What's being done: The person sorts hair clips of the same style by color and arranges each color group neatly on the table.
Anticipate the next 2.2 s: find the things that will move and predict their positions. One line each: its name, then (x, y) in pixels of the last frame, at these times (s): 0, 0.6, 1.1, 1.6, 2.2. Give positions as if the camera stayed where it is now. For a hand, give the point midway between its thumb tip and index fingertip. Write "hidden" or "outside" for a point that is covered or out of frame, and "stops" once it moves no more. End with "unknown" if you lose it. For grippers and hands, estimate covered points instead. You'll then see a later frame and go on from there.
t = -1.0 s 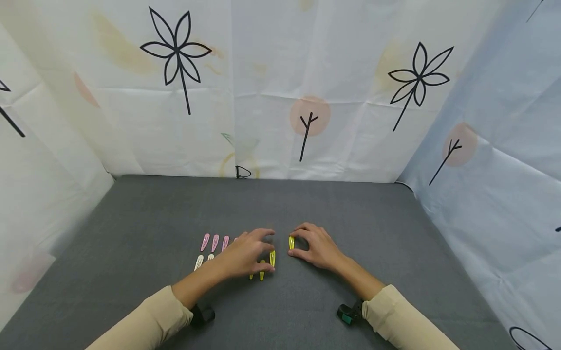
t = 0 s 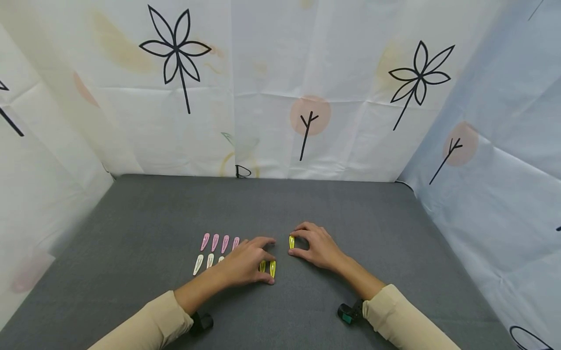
yellow hair clip: (292, 242) (291, 243) (291, 247) (288, 263) (285, 267)
right hand: (289, 246) (289, 246) (288, 251) (284, 268) (281, 273)

